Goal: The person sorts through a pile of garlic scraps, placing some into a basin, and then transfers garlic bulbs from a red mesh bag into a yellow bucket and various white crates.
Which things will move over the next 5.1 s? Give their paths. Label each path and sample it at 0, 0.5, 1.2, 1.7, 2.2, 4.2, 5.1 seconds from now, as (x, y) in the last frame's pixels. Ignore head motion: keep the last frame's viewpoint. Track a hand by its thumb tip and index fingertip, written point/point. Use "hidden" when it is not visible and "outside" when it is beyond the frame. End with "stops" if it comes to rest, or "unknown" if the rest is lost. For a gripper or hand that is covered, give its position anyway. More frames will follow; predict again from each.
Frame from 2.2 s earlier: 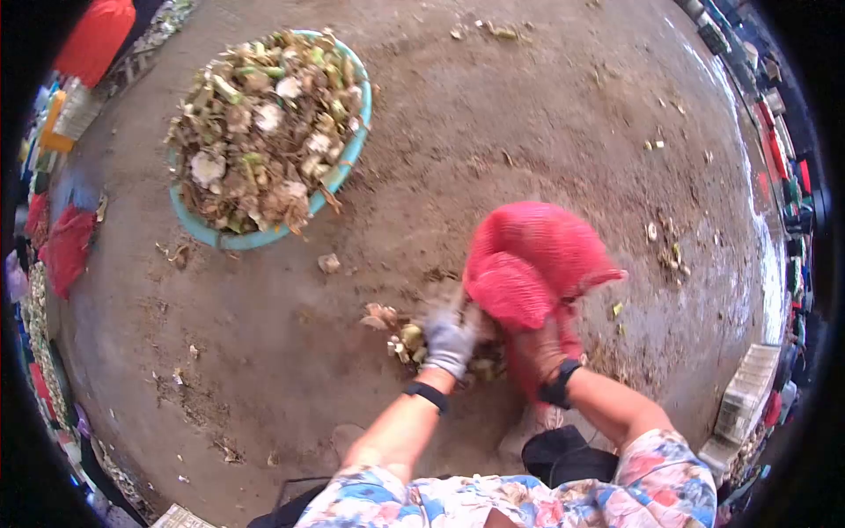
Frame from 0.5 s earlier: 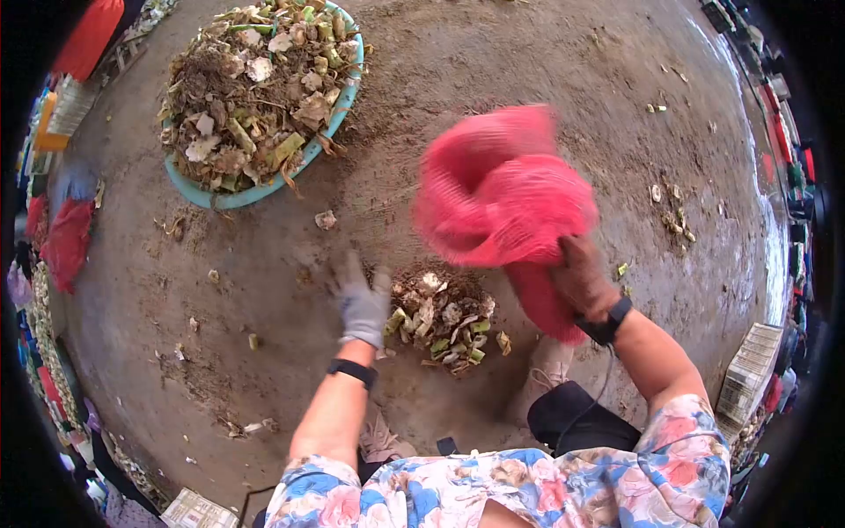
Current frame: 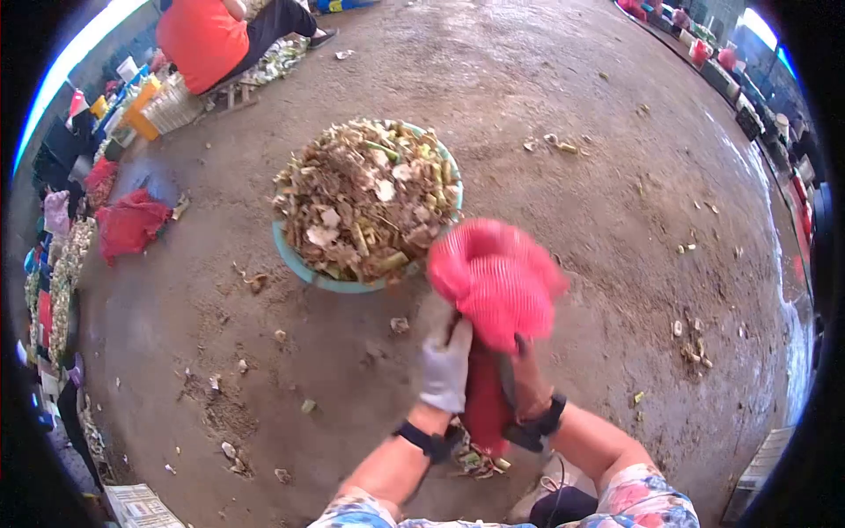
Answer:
crumpled red mesh bag: (496, 301) (578, 241) (538, 316) (464, 193) (495, 265) (545, 298) (596, 305)
teal basin of garlic scraps: (367, 205) (367, 205) (367, 205) (367, 205) (367, 205) (364, 213) (365, 299)
small pile of garlic scraps: (475, 457) (466, 425) (458, 338) (441, 382) (454, 366) (439, 370) hidden
left hand: (464, 322)/(461, 306) (452, 439)/(462, 423) (430, 332)/(408, 317) (402, 222)/(382, 203) (445, 379)/(419, 370) (321, 261)/(318, 261) (292, 427)/(295, 431)
right hand: (493, 344)/(493, 325) (580, 276)/(584, 257) (520, 345)/(529, 326) (477, 244)/(490, 214) (494, 304)/(493, 300) (528, 317)/(533, 303) (582, 311)/(574, 298)

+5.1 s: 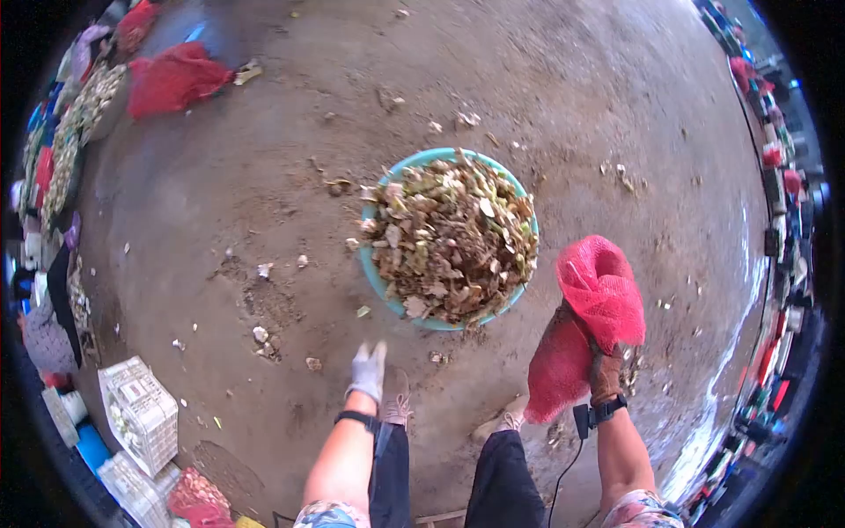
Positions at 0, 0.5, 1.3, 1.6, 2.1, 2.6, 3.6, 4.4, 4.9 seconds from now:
crumpled red mesh bag: (590, 317) (494, 278) (268, 314) (254, 385) (242, 413) stops
white plastic bucket: hidden hidden outside outside outside outside outside (275, 503) (275, 503)
left hand: (381, 346)/(370, 343) (286, 527)/(279, 525) outside outside outside outside outside outside outside
right hand: (594, 341)/(593, 329) (516, 328)/(514, 302) (241, 367)/(243, 338) (243, 436)/(259, 430) (224, 454)/(221, 444) outside outside outside outside

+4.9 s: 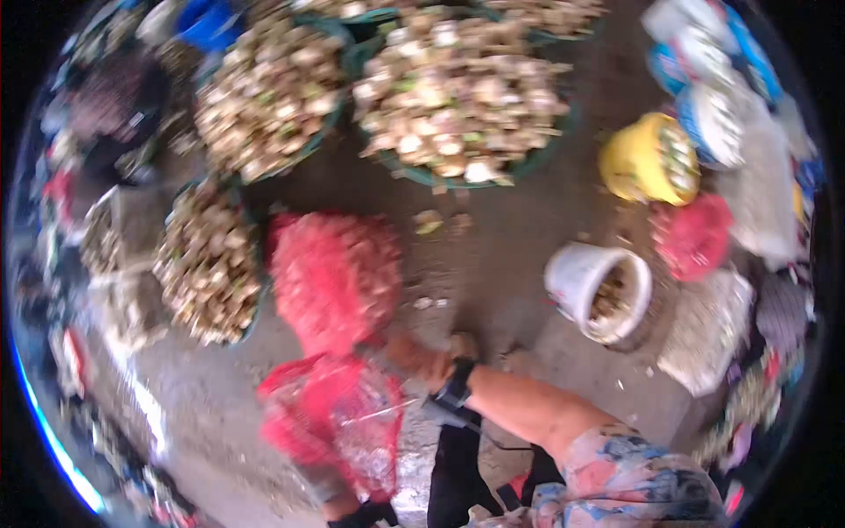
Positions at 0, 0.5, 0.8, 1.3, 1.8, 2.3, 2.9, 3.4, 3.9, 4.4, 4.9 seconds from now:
white plastic bucket: (601, 290) (601, 290) (601, 290) (601, 290) (601, 290) (601, 290) (605, 319) (629, 355) (636, 344) (621, 340) (674, 338)
red mesh bag of brown garlic: (335, 323) (492, 369) (615, 414) (696, 436) (732, 409) (700, 350) (681, 326) (666, 315) (679, 312) (666, 314) (665, 309)
left hand: (328, 421)/(325, 407) (516, 428)/(521, 407) (619, 460)/(618, 443) (724, 460)/(724, 458) (748, 430)/(748, 422) (712, 383)/(711, 371) (626, 322)/(618, 312) (652, 365)/(646, 353) (643, 352)/(637, 345) (621, 358)/(616, 339) (662, 291)/(668, 275)
right hand: (360, 353)/(361, 331) (561, 522)/(545, 514) (680, 490)/(658, 495) (730, 455)/(727, 454) (761, 430)/(760, 426) (724, 376)/(718, 379) (703, 357)/(698, 362) (674, 318)/(663, 320) (683, 333)/(681, 331) (672, 349)/(671, 348) (682, 345)/(682, 341)

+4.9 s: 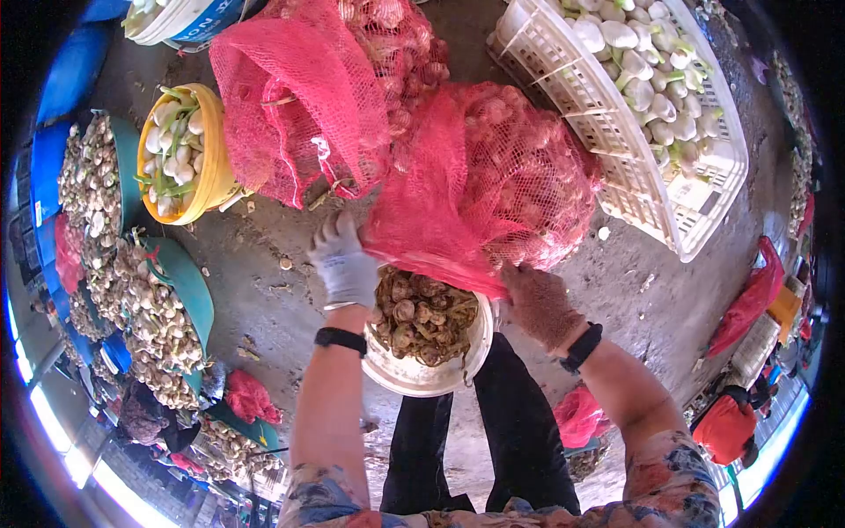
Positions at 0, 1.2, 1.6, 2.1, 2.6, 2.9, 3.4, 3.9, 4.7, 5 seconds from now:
white plastic bucket: (425, 327) (420, 318) (460, 418) (430, 427) (436, 407) (429, 434) (590, 390) (615, 343) stops
red mesh bag of brown garlic: (482, 185) (483, 200) (502, 203) (510, 196) (498, 203) (488, 207) (490, 204) (472, 210) (670, 477) (683, 380)
left hand: (366, 244)/(344, 216) (340, 322)/(355, 304) (378, 373)/(368, 372) (375, 339)/(372, 359) (317, 267)/(331, 308) (350, 215)/(362, 251) (317, 257)/(326, 291) (355, 348)/(345, 349) unknown
right hand: (502, 288)/(505, 271) (478, 371)/(471, 362) (554, 371)/(558, 367) (543, 356)/(529, 352) (514, 475)/(528, 439) (498, 519)/(491, 498) (584, 491)/(602, 482) (587, 375)/(585, 357) unknown

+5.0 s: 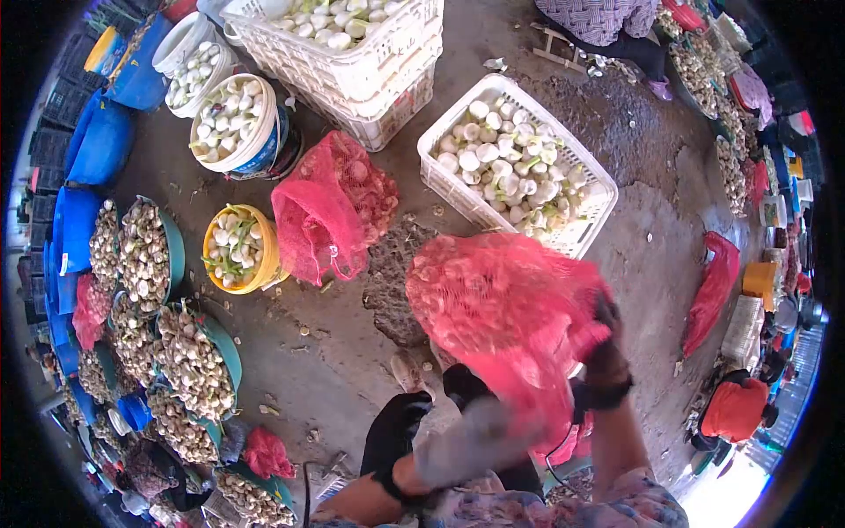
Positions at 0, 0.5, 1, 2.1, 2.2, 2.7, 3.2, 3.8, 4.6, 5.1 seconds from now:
red mesh bag of brown garlic: (508, 317) (517, 312) (503, 277) (448, 260) (443, 262) (448, 254) stops
yellow bucket of garlic: (242, 248) (242, 248) (242, 248) (242, 248) (242, 248) (242, 248) (239, 247) (263, 282) (293, 279) (293, 279)
left hand: (508, 410)/(515, 405) (573, 441)/(574, 420) (589, 378)/(589, 376) (360, 328)/(353, 302) (314, 292)/(297, 276) (290, 240)/(277, 234) (215, 269)/(217, 270) (230, 300)/(232, 297) (299, 244)/(285, 224) (273, 208)/(271, 195)
right hand: (606, 305)/(592, 294) (561, 294)/(566, 277) (404, 416)/(390, 417) (437, 299)/(449, 286) (428, 280)/(440, 260) (306, 228)/(322, 210) (258, 239)/(267, 234) (304, 289)/(310, 280) (336, 214)/(338, 208) (329, 218)/(336, 203)

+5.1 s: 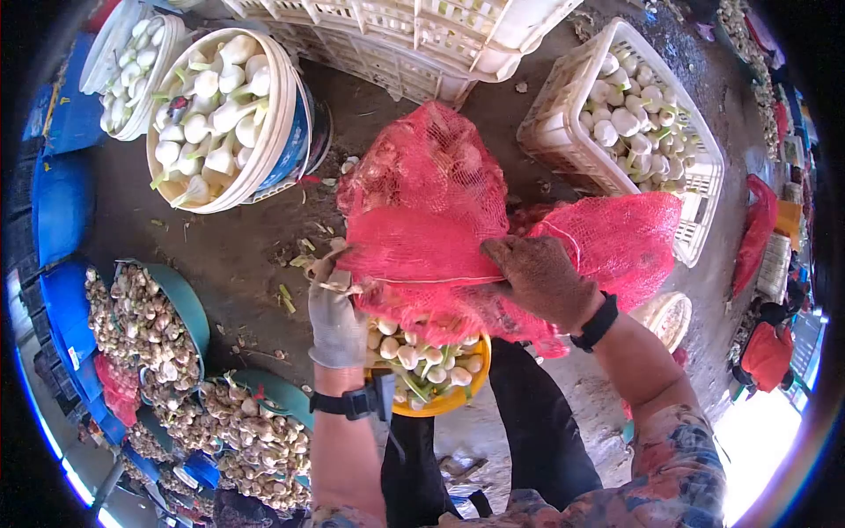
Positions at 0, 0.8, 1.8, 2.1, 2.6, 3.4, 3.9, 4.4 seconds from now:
red mesh bag of white garlic: (425, 222) (410, 219) (411, 228) (401, 197) (412, 196) (451, 223) (481, 199) (456, 210)
yellow bucket of garlic: (422, 363) (422, 363) (415, 354) (407, 301) (424, 286) (507, 407) (612, 442) (505, 422)
left hand: (371, 277)/(360, 255) (291, 274)/(314, 269) (353, 403)/(339, 382) (299, 310)/(295, 292) (276, 263)/(298, 248) (369, 418)/(331, 400) (316, 464)/(329, 418) (320, 414)/(311, 390)
right hand: (496, 278)/(495, 245) (512, 268)/(504, 253) (501, 344)/(499, 325) (519, 284)/(517, 256) (481, 344)/(480, 273) (550, 426)/(568, 340) (611, 434)/(649, 305) (534, 440)/(570, 345)

